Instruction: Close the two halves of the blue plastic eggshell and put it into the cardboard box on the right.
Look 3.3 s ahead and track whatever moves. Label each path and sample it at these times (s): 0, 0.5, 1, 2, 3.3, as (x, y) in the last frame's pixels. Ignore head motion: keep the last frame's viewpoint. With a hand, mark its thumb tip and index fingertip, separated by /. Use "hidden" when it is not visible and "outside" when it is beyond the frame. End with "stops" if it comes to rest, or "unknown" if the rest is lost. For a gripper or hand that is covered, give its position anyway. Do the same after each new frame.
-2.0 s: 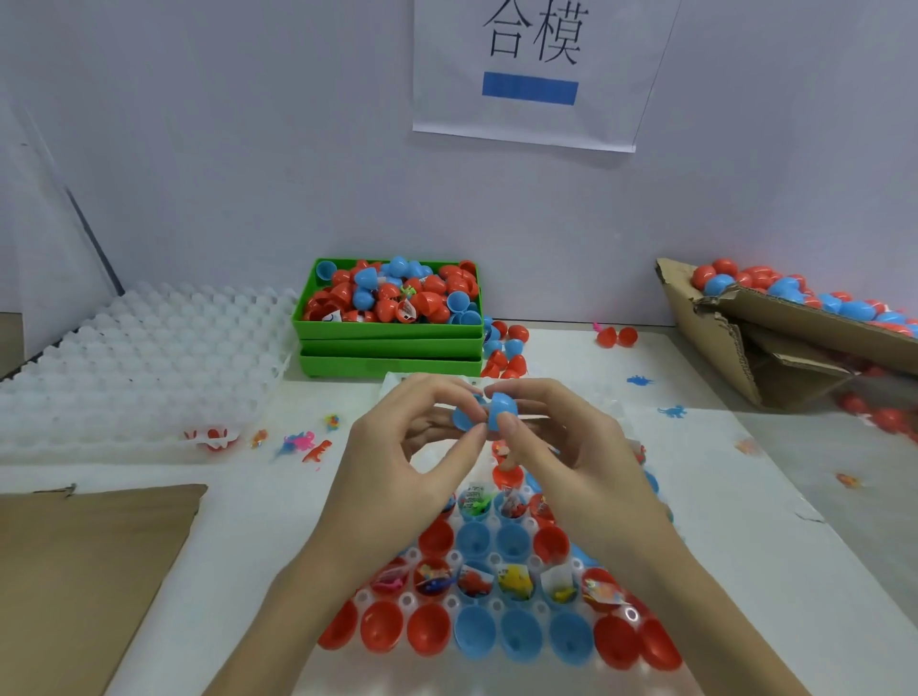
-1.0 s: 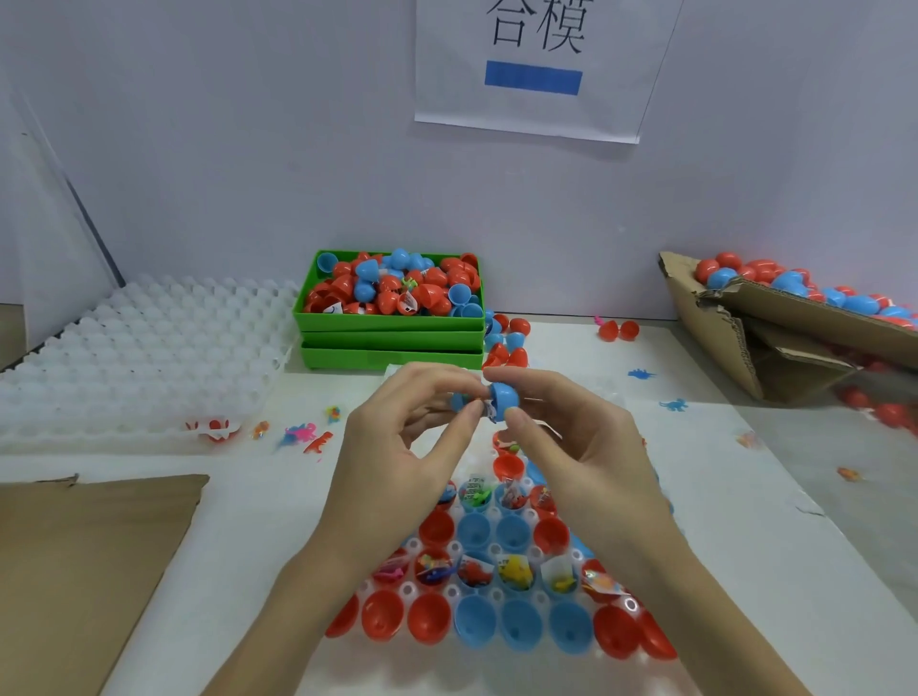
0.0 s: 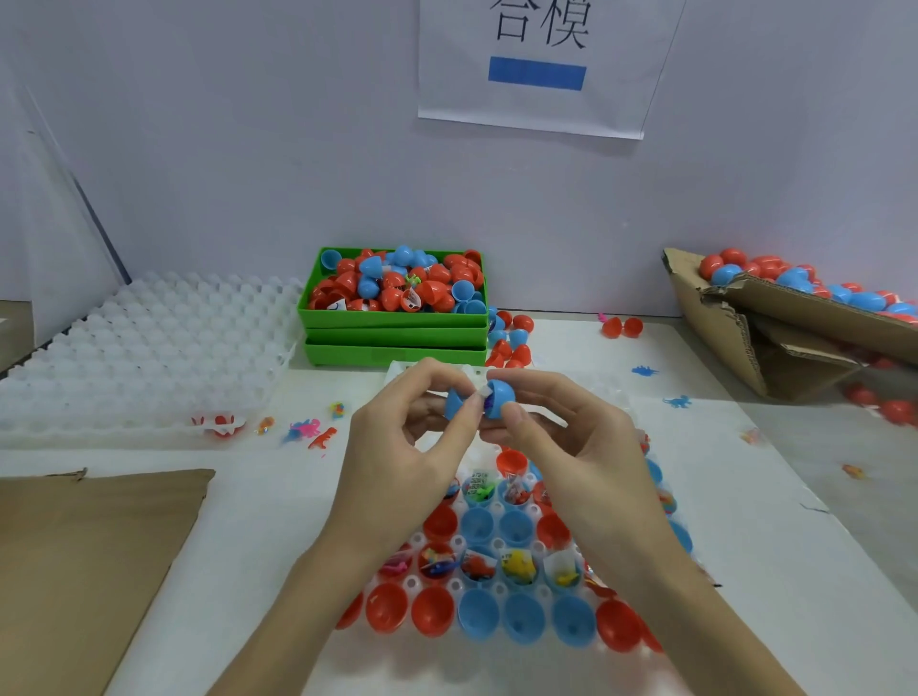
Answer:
left hand: (478, 401)/(477, 398) (489, 415)/(492, 379) (489, 418)/(484, 372) (483, 409)/(487, 354) (497, 405)/(507, 354)
right hand: (501, 404)/(491, 376) (502, 405)/(495, 374) (510, 408)/(496, 368) (502, 405)/(478, 388) (521, 389)/(466, 383)

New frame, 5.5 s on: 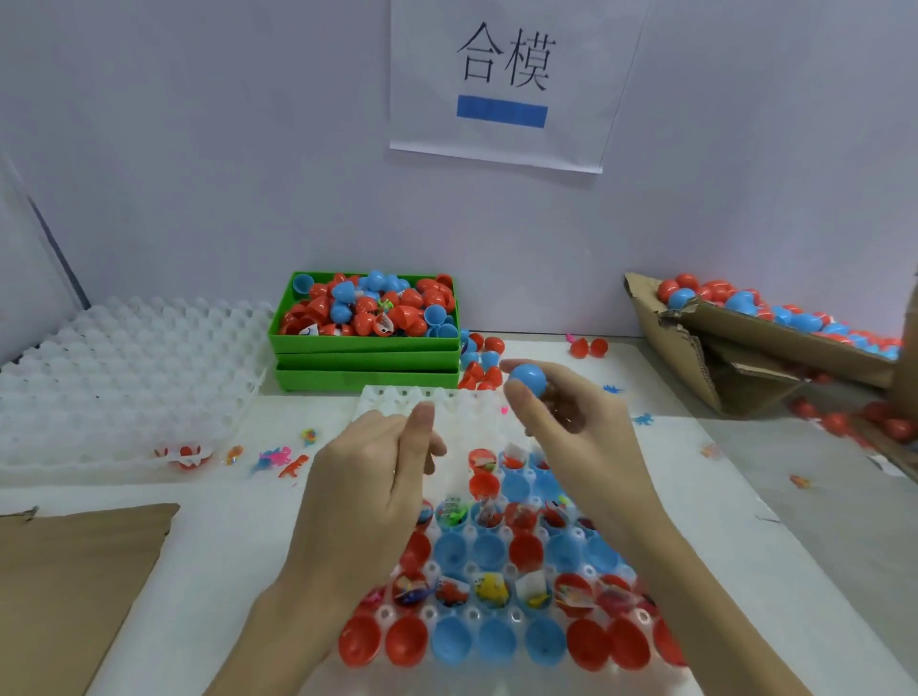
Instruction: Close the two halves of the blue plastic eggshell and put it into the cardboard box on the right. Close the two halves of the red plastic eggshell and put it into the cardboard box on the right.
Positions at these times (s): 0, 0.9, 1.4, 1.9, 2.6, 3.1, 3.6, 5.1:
red plastic eggshell: (483, 474) (482, 475) (475, 453) (461, 452) (463, 420) (453, 421) (467, 406) (454, 416)
left hand: (420, 402)/(447, 451) (383, 407)/(409, 499) (431, 423)/(441, 418) (445, 426)/(446, 422) (446, 425)/(451, 409) (438, 418)/(447, 397) (458, 432)/(460, 373) (467, 437)/(452, 363)
right hand: (510, 384)/(500, 371) (495, 468)/(477, 470) (500, 458)/(481, 454) (465, 486)/(473, 459) (466, 440)/(454, 381) (455, 439)/(458, 405) (484, 422)/(479, 387) (467, 425)/(429, 420)

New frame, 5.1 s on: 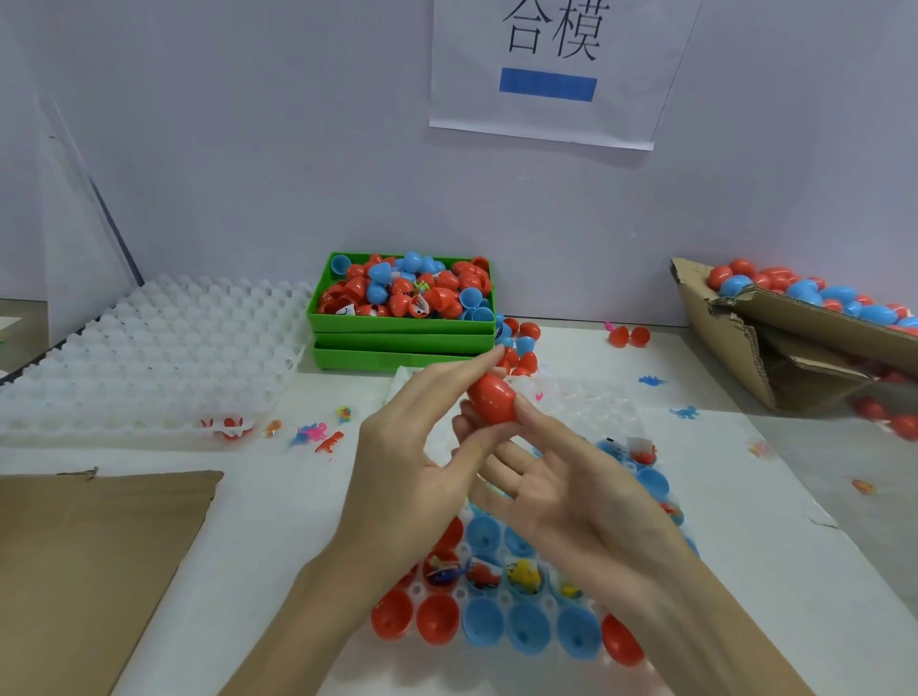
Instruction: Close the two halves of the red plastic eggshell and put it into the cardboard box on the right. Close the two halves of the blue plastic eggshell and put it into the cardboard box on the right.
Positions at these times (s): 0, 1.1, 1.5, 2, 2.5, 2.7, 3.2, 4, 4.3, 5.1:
red plastic eggshell: (492, 397) (516, 401) (508, 415) (512, 436) (509, 425) (520, 389) hidden hidden hidden hidden
blue plastic eggshell: (548, 466) (548, 466) (548, 466) (548, 466) (548, 466) (548, 466) (548, 466) (549, 455) (509, 425) (499, 395)
left hand: (505, 420)/(492, 343) (510, 412)/(524, 346) (526, 434)/(520, 383) (549, 481)/(490, 389) (522, 432)/(504, 385) (522, 423)/(487, 330) (423, 393)/(418, 460) (467, 409)/(462, 424) (491, 417)/(487, 380) (484, 404)/(484, 365)
right hand: (506, 407)/(466, 401) (538, 384)/(490, 374) (542, 388)/(469, 437) (536, 393)/(449, 445) (538, 393)/(450, 444) (540, 373)/(489, 380) (691, 304)/(650, 307) (533, 474)/(543, 480) (532, 434)/(527, 436) (504, 409)/(501, 377)

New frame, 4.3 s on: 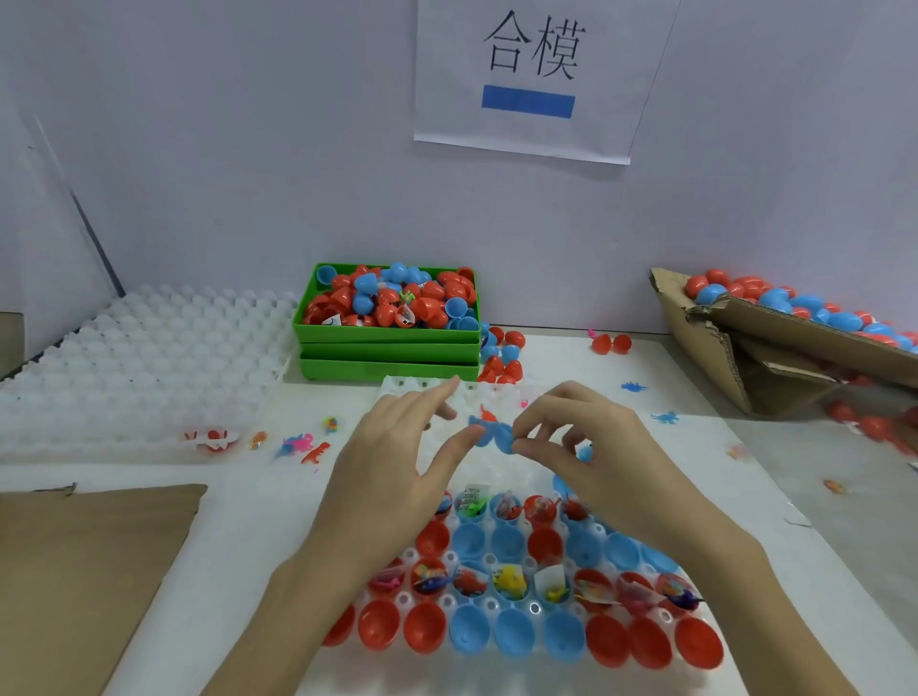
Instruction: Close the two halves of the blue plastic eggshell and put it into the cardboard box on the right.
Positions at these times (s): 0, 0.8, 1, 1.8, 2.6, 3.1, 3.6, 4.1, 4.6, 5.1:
blue plastic eggshell: (492, 433) (481, 404) (482, 401) (477, 411) (481, 400) (482, 401) (481, 403) (458, 414) (478, 407) (461, 413)
right hand: (516, 442)/(511, 444) (487, 418)/(484, 386) (485, 418)/(485, 379) (481, 426)/(476, 378) (493, 411)/(493, 377) (496, 408)/(499, 388) (490, 418)/(491, 380) (476, 431)/(473, 389) (491, 413)/(490, 383) (486, 419)/(470, 391)

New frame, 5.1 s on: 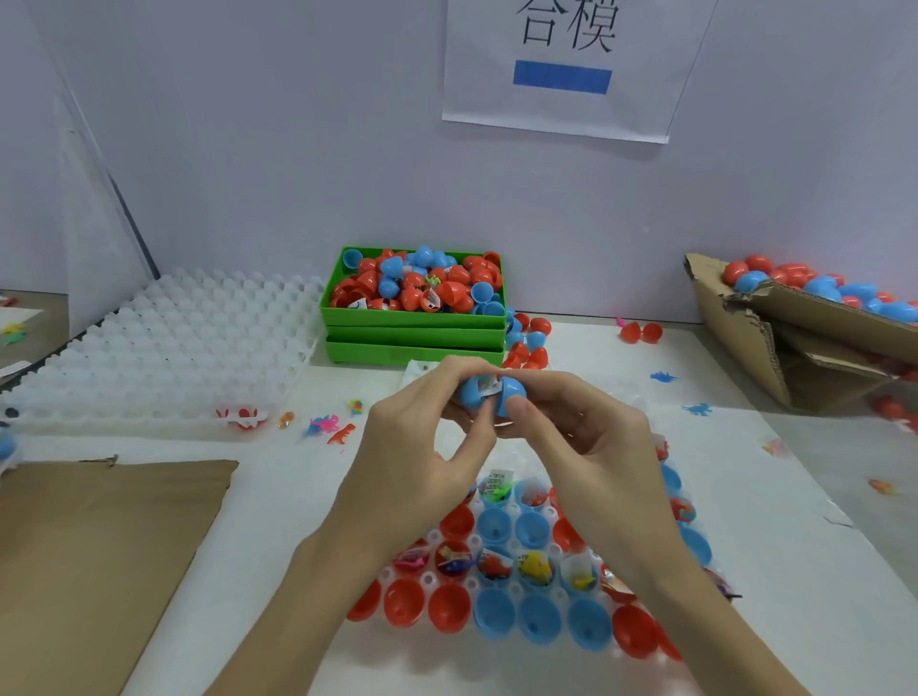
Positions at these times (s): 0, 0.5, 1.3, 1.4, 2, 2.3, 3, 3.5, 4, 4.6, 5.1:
blue plastic eggshell: (492, 395) (514, 392) (512, 385) (513, 387) (506, 397) (499, 381) (513, 389) (501, 413) (501, 405) hidden hidden
left hand: (492, 403)/(497, 375) (491, 395)/(507, 361) (504, 414)/(508, 355) (518, 425)/(515, 356) (515, 416)/(499, 352) (507, 406)/(494, 337) (514, 404)/(516, 356) (494, 383)/(515, 390) (481, 376)/(502, 391) (439, 363)/(477, 410) (452, 372)/(484, 419)
right hand: (515, 403)/(499, 374) (514, 401)/(513, 368) (516, 399)/(520, 363) (516, 400)/(519, 369) (511, 404)/(508, 380) (527, 388)/(503, 371) (533, 388)/(481, 378) (486, 429)/(510, 377) (489, 422)/(500, 374) (683, 328)/(656, 332) (605, 432)/(585, 443)

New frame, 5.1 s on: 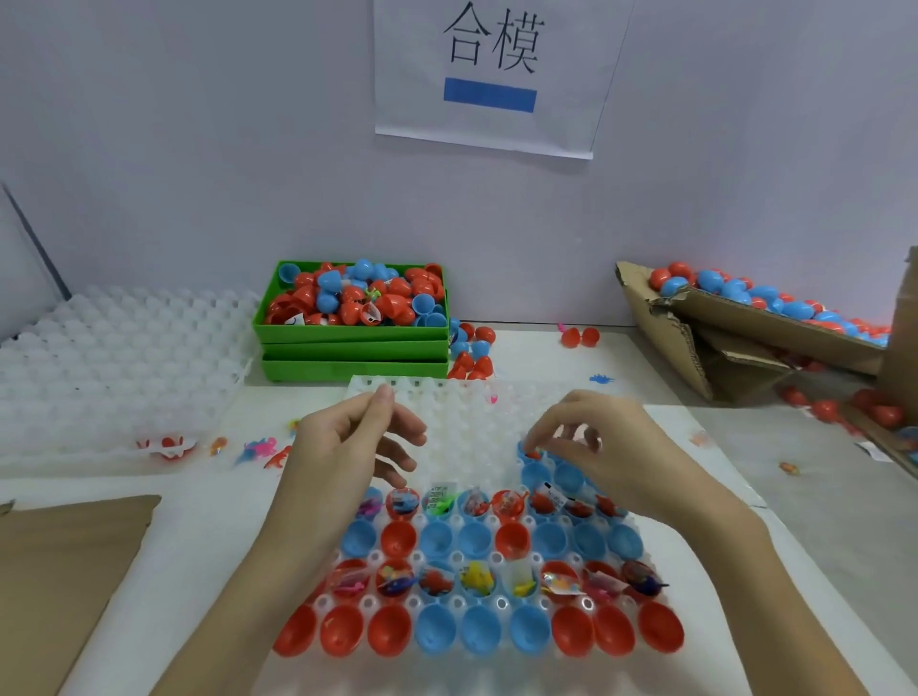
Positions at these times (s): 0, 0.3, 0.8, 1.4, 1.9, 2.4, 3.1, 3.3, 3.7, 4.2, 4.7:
blue plastic eggshell: (534, 464) (532, 462) (466, 456) (442, 435) (464, 457) (460, 459) (461, 455) (451, 440) (438, 411) (449, 420) (451, 415)
small orange toy: hidden hidden hidden (495, 435) (494, 438) (461, 430) hidden hidden hidden hidden hidden
left hand: (387, 388)/(421, 433) (391, 391)/(424, 438) (448, 429)/(458, 419) (430, 419)/(429, 419) (459, 449)/(456, 445) (461, 452)/(449, 442) (458, 440)/(448, 423) (445, 424)/(433, 420) (431, 415)/(422, 411) (438, 427)/(449, 402) (436, 424)/(448, 395)
right hand: (544, 437)/(524, 450) (548, 476)/(531, 477) (498, 465)/(482, 465) (572, 407)/(540, 396) (499, 434)/(483, 424) (480, 422)/(471, 406) (478, 426)/(458, 418) (482, 412)/(462, 379) (464, 415)/(453, 402) (467, 422)/(451, 392) (470, 415)/(454, 382)

